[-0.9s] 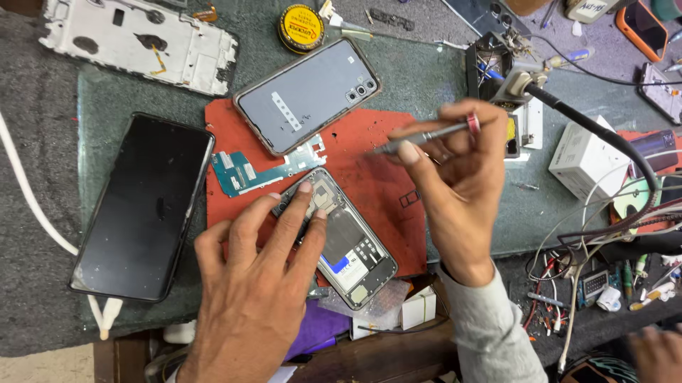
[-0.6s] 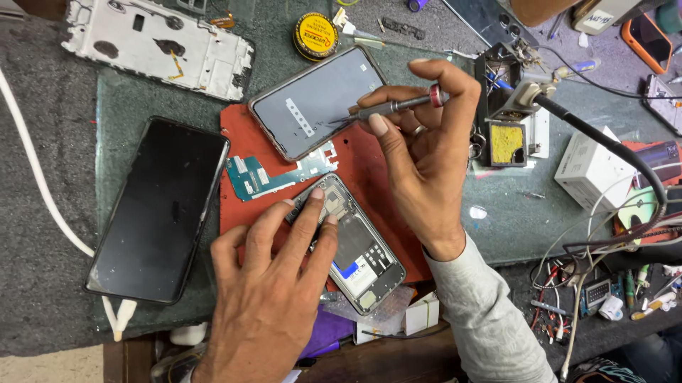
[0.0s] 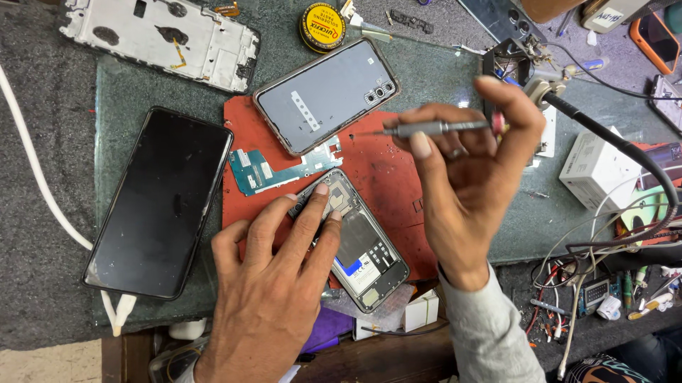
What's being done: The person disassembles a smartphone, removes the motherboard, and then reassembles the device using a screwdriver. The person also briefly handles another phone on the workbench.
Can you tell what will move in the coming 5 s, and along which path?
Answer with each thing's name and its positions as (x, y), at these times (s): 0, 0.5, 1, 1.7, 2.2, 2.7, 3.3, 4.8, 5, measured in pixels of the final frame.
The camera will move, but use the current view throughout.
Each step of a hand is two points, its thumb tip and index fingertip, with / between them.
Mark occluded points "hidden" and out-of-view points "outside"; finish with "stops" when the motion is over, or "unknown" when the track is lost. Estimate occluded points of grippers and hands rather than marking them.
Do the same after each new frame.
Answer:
gray precision screwdriver with red cap: (428, 128) (424, 226) (417, 239) (417, 242) (416, 241) (426, 226) (419, 219) (400, 192) (391, 196)
left hand: (320, 260)/(331, 221) (343, 254)/(331, 217) (347, 249)/(334, 214) (345, 249)/(337, 216) (346, 248)/(336, 215) (344, 246)/(335, 214) (344, 245)/(334, 213) (336, 243)/(328, 214) (336, 243)/(328, 214)
right hand: (419, 135)/(481, 91) (412, 232)/(474, 205) (404, 244)/(466, 218) (404, 249)/(467, 220) (405, 247)/(468, 220) (413, 226)/(473, 211) (405, 221)/(460, 203) (377, 202)/(404, 167) (379, 200)/(399, 166)

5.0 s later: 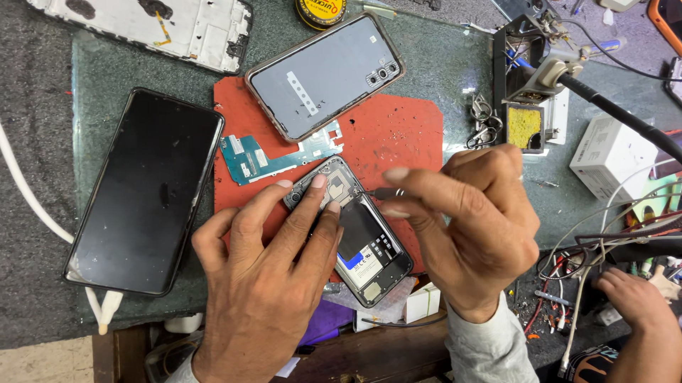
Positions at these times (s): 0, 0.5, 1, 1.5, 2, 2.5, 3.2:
gray precision screwdriver with red cap: (396, 193) (399, 194) (430, 235) (428, 241) (426, 240) (426, 223) (392, 215)
left hand: (335, 242)/(327, 210) (338, 241)/(329, 210) (342, 246)/(337, 217) (338, 248)/(336, 219) (336, 248)/(336, 219) (352, 255)/(317, 195) (346, 256)/(307, 195)
right hand: (383, 197)/(406, 159) (401, 185)/(413, 152) (424, 232)/(505, 180) (419, 244)/(499, 202) (414, 246)/(494, 205) (418, 224)/(490, 190) (379, 218)/(414, 176)

